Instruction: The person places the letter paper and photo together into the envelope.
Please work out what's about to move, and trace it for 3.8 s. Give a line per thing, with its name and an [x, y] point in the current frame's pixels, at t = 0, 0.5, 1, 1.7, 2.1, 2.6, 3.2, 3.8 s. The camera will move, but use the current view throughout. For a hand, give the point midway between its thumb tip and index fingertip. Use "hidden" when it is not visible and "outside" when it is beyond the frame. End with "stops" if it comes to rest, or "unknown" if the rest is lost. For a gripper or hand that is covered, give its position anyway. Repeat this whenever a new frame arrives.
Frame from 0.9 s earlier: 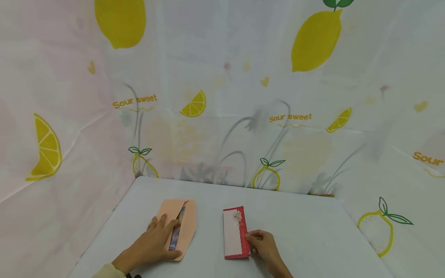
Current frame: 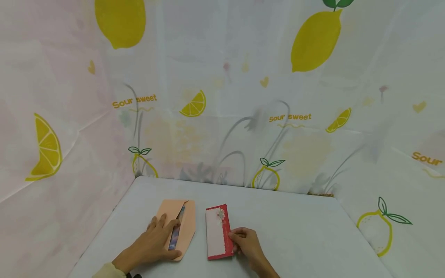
red and white letter paper with flower: [218, 232] [210, 230] [203, 227] [193, 227] [188, 227] [182, 227] stops
right hand: [226, 234] [217, 233] [209, 229] [200, 230] [193, 231] [184, 231] [179, 233] [174, 235]

